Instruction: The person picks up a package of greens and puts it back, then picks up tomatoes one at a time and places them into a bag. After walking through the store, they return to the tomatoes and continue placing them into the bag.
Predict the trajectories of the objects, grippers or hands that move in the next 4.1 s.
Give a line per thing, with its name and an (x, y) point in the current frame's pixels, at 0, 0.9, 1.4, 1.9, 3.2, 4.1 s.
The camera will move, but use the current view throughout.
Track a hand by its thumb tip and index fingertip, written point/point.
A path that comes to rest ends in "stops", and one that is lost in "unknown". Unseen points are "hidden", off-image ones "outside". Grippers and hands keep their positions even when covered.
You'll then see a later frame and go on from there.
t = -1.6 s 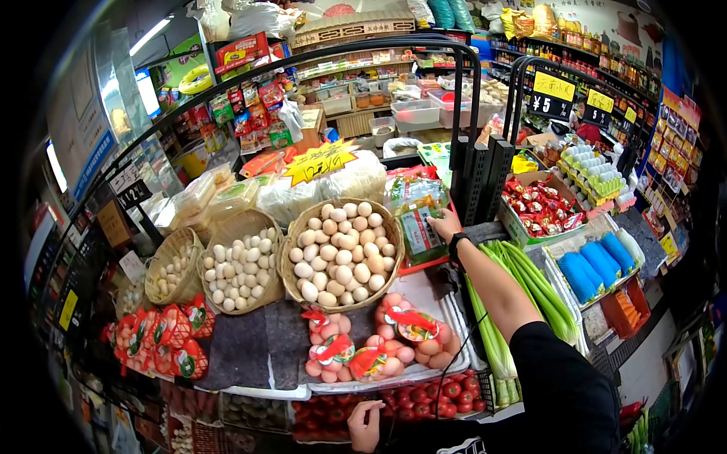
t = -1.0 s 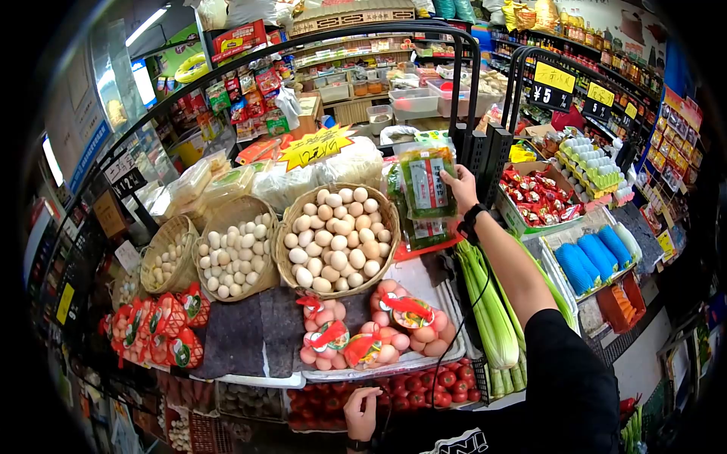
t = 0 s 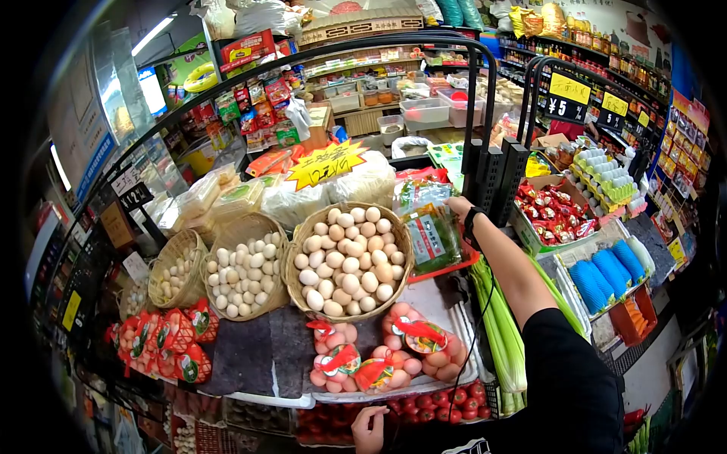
right hand: (444, 201)/(450, 204) (440, 197)/(437, 193) (450, 259)/(443, 255) (436, 267)/(443, 238) (444, 214)/(451, 208) (440, 270)/(431, 243)

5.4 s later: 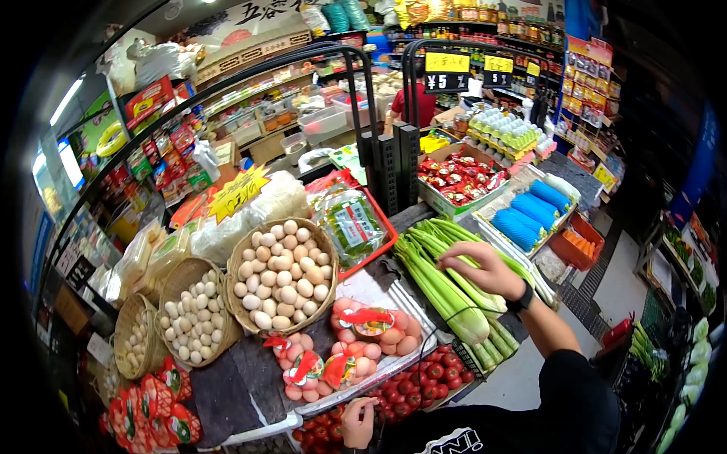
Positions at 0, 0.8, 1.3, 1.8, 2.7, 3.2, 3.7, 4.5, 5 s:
left hand: (372, 406)/(376, 402) (382, 412)/(386, 409) (457, 403)/(458, 398) outside outside outside outside outside (441, 432)/(442, 429)
right hand: (453, 263)/(447, 261) (472, 344)/(488, 325) (503, 383)/(502, 377) (543, 424)/(544, 428) (500, 432)/(501, 431) (483, 453)/(484, 453) outside (518, 445)/(517, 448) (491, 406)/(491, 402)

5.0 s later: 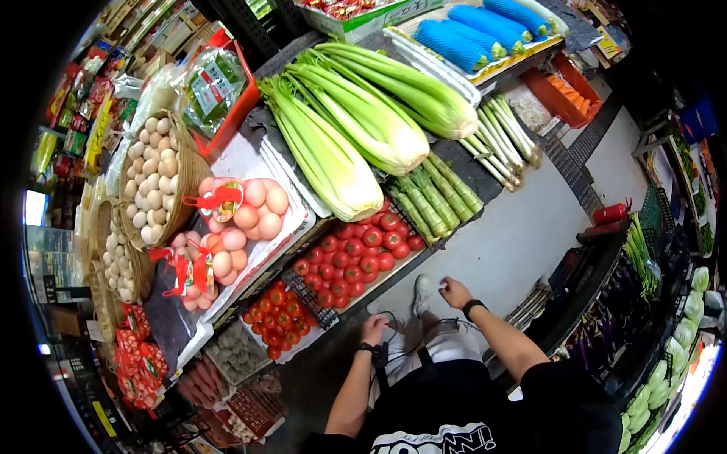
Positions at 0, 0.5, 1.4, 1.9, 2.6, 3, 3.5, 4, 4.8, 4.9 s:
red tomato: hidden hidden hidden (352, 284) (347, 285) (349, 288) (367, 269) (372, 257) hidden hidden
left hand: (382, 319)/(385, 315) (383, 304)/(384, 299) (371, 271)/(361, 253) (359, 285)/(341, 276) (358, 288)/(340, 279) (359, 291)/(342, 281) (374, 274)/(359, 262) (376, 265)/(362, 248) (358, 290)/(345, 278) (354, 303)/(344, 293)
right hand: (442, 290)/(443, 284) (392, 267)/(397, 258) (384, 269)/(382, 249) (377, 276)/(382, 257) (381, 260)/(381, 263) (379, 253)/(387, 257) (397, 256)/(407, 252) (396, 249)/(397, 247) (365, 260)/(372, 254) (366, 265)/(378, 258)

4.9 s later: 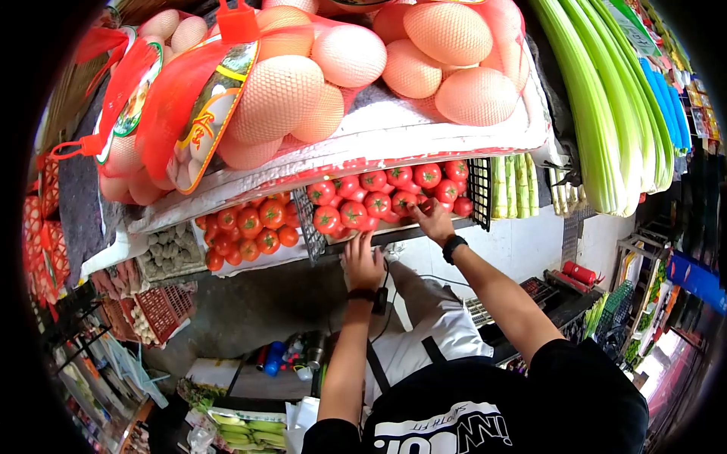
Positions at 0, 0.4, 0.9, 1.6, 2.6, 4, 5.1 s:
red tomato: (403, 203) (403, 201) (423, 200) (396, 209) (396, 218) (381, 221) (381, 208)
left hand: (377, 250)/(370, 231) (376, 258)/(373, 248) (404, 235)/(393, 216) (384, 215)/(388, 191) (381, 218)/(361, 198) (388, 224)/(378, 200) (362, 247)/(351, 234)
right hand: (413, 207)/(424, 204) (399, 205)/(418, 198) (426, 196)/(427, 201) (400, 230)/(409, 205) (391, 230)/(408, 205) (396, 209)/(392, 221) (384, 224)/(396, 220)

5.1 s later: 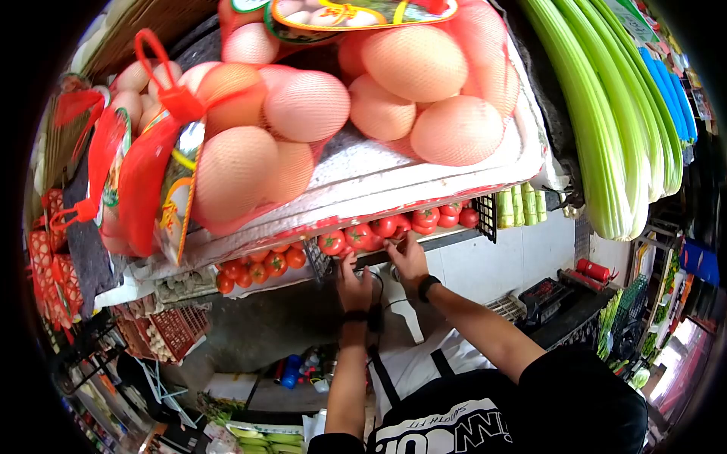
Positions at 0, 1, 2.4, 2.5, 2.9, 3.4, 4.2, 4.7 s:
red tomato: hidden hidden hidden hidden hidden (367, 256) (362, 292) (361, 288)
left hand: (367, 267)/(356, 256) (396, 234)/(399, 227) (369, 251)/(363, 228) (367, 250)/(363, 227) (367, 251)/(359, 228) (370, 264)/(358, 243) (371, 296)/(351, 281) (371, 294)/(351, 278)
right hand: (388, 244)/(400, 238) (406, 235)/(403, 233) (403, 226)/(398, 244) (399, 234)/(397, 248) (392, 237)/(398, 249) (393, 243)/(401, 253) (363, 253)/(377, 223) (366, 262)/(380, 242)

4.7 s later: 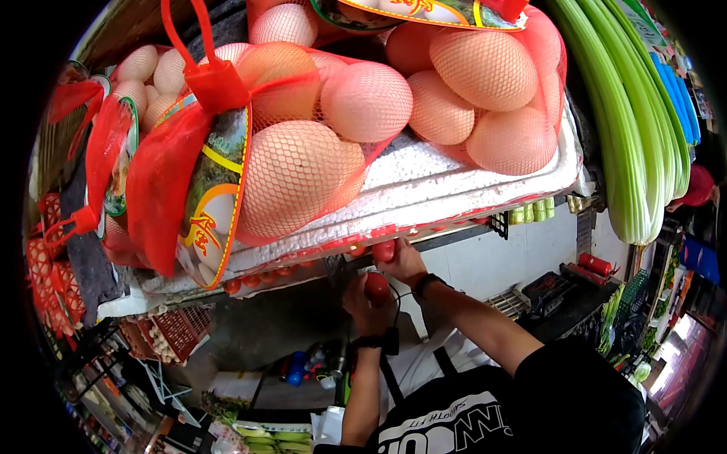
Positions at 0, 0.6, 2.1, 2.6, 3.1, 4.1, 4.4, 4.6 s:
red tomato: (376, 287) (374, 290) (392, 229) (381, 232) (382, 232) (381, 231) (385, 227) (382, 232)
red tomato with green stem: hidden hidden (463, 200) (463, 200) (463, 200) (467, 202) (472, 212) (464, 239)
left hand: (386, 292)/(367, 277) (383, 297)/(364, 282) (396, 243)/(389, 214) (388, 244)/(377, 217) (391, 244)/(377, 219) (390, 242)/(373, 219) (398, 234)/(380, 215) (449, 259)/(445, 233)
right hand: (379, 259)/(393, 239) (390, 222)/(385, 241) (438, 263)/(436, 271) (433, 244)/(434, 245) (475, 214)/(470, 218) (464, 199)/(477, 195) (472, 213)/(478, 213) (462, 244)/(471, 236)

